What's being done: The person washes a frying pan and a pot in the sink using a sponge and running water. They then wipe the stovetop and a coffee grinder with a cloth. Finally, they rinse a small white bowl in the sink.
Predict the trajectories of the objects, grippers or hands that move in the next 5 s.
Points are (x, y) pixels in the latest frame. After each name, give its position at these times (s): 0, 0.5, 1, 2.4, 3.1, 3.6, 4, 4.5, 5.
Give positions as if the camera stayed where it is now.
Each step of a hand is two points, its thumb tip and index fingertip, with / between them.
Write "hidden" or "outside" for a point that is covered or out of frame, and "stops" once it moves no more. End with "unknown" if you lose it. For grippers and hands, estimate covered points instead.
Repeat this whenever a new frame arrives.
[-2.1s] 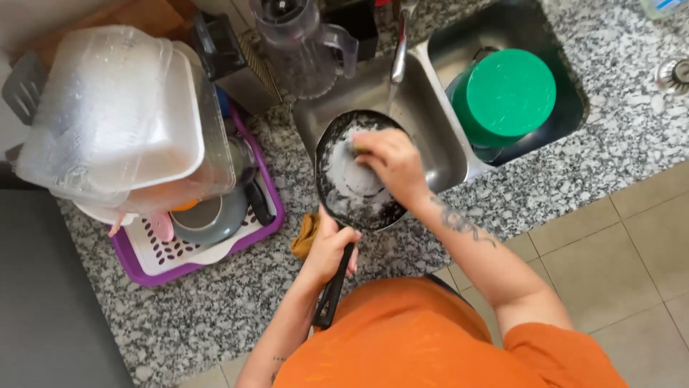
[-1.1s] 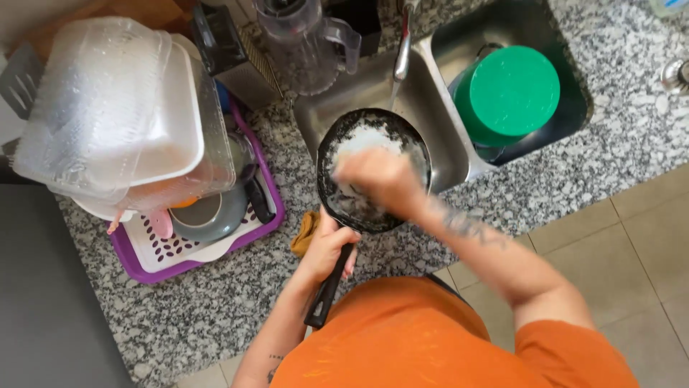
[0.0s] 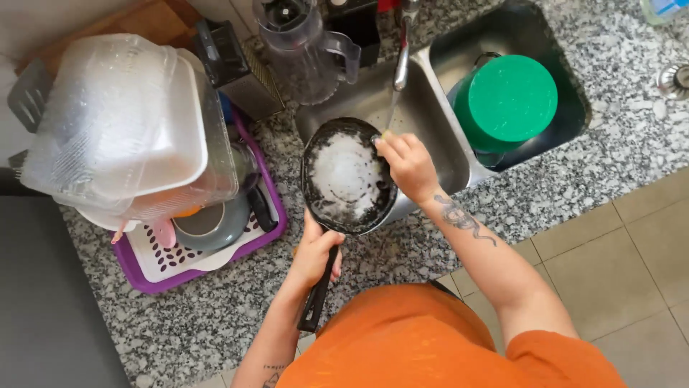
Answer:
black frying pan: (349, 176) (363, 179) (350, 172) (364, 144) stops
yellow sponge: (379, 141) (359, 117) (371, 119) (384, 116) (385, 115) (379, 135) (377, 141) (378, 126) (375, 138)
left hand: (340, 237)/(321, 196) (351, 230)/(340, 194) (337, 229)/(325, 191) (364, 192)/(345, 165) (369, 196)/(347, 169) (367, 193)/(344, 165) (367, 193)/(345, 165) (366, 194)/(342, 165) (365, 197)/(340, 167)
right hand: (388, 145)/(377, 142) (355, 129)/(350, 124) (372, 131)/(364, 130) (388, 119)/(384, 116) (388, 120)/(384, 116) (379, 143)/(373, 139) (379, 145)/(374, 141) (383, 122)/(380, 119) (376, 142)/(371, 141)

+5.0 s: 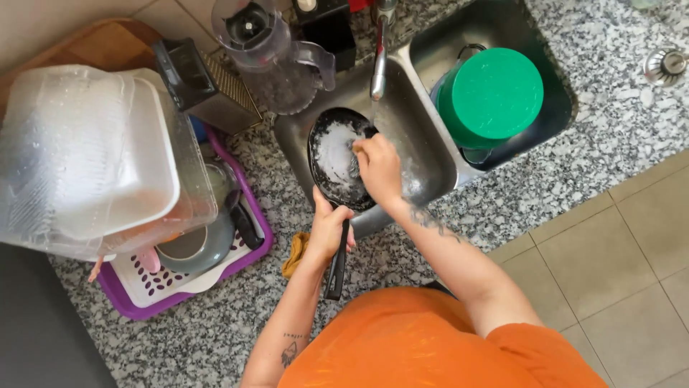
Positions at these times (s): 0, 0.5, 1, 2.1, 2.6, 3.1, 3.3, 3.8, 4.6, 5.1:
black frying pan: (344, 158) (351, 181) (377, 150) (366, 144) (356, 155) (354, 160) (366, 158) (374, 159) (353, 153) (365, 151)
yellow sponge: (358, 147) (359, 149) (345, 160) (385, 126) (368, 171) (368, 125) (372, 120) (357, 127) (386, 161) (372, 176)
left hand: (351, 212)/(323, 180) (354, 236)/(331, 206) (373, 204)/(350, 178) (386, 188)/(357, 172) (379, 197)/(346, 184) (376, 207)/(343, 190) (385, 205)/(352, 188) (390, 203)/(360, 182) (373, 198)/(341, 181) (381, 199)/(359, 186)
right hand: (360, 150)/(355, 150) (369, 149)/(357, 149) (348, 161)/(337, 158) (394, 125)/(386, 124) (373, 175)/(366, 174) (376, 125)/(371, 129) (383, 120)/(377, 123) (366, 123)/(359, 129) (406, 169)/(386, 166) (383, 179)/(370, 184)

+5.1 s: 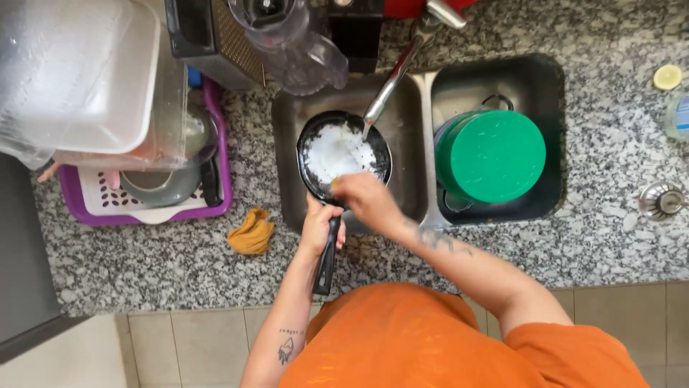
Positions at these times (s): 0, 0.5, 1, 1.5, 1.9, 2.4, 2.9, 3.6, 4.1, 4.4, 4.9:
black frying pan: (344, 158) (363, 168) (332, 156) (345, 153) (342, 146) (358, 154) (354, 153) (284, 154) (361, 169) (379, 155) (326, 176)
yellow sponge: (337, 186) (368, 127) hidden hidden hidden hidden hidden hidden hidden hidden hidden
left hand: (339, 209)/(326, 188) (355, 213)/(347, 189) (331, 205)/(312, 181) (361, 193)/(356, 183) (309, 177)/(297, 164) (324, 146)/(315, 135) (384, 117)/(377, 97) (242, 174)/(204, 134) (321, 171)/(319, 162) (338, 161)/(333, 150) (276, 176)/(278, 167)
right hand: (347, 193)/(331, 193) (373, 127)/(372, 124) (388, 181)/(389, 175) (385, 214)/(382, 207) (400, 194)/(393, 181) (427, 180)/(428, 165) (421, 184)/(421, 166) (349, 144)/(346, 132) (422, 161)/(425, 145) (440, 167)/(444, 146) (389, 187)/(384, 169)

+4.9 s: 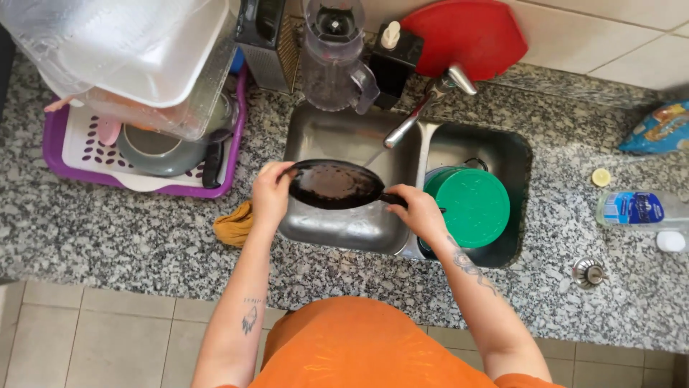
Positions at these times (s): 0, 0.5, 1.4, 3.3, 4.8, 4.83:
black frying pan: (335, 184) (311, 205) (316, 144) hidden hidden hidden
left hand: (290, 173)/(296, 165) (265, 190)/(280, 186) (169, 151)/(187, 118) outside (209, 226)/(219, 222) (210, 227)/(220, 224)
right hand: (387, 208)/(385, 191) (449, 130)/(460, 95) (422, 202)/(417, 186) (335, 195)/(338, 187) (331, 204)/(341, 232) (331, 204)/(341, 232)

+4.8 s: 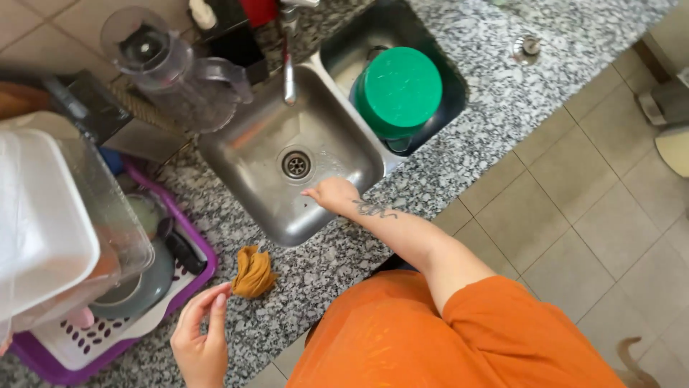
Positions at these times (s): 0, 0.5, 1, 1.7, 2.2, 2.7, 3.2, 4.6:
left hand: (220, 297)/(226, 287) (258, 285)/(262, 277) (354, 235)/(356, 228) (512, 18)/outside outside unknown
right hand: (300, 191)/(328, 203) (303, 187)/(332, 202) (347, 203)/(328, 180) (618, 109)/(620, 97) unknown

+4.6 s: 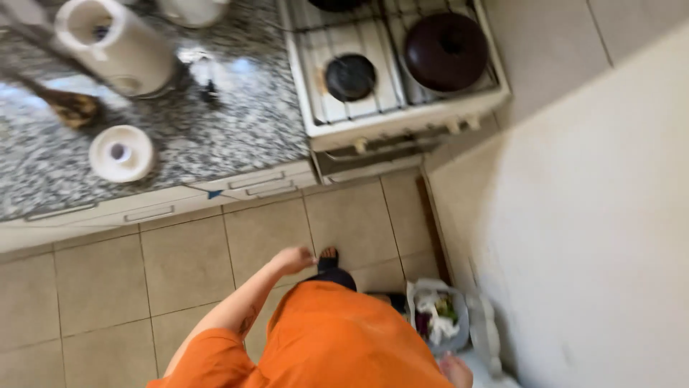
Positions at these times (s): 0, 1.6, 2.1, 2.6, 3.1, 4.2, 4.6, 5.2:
left hand: (319, 261)/(312, 265) (234, 197)/(236, 196) (10, 337)/(24, 315) outside outside outside outside outside

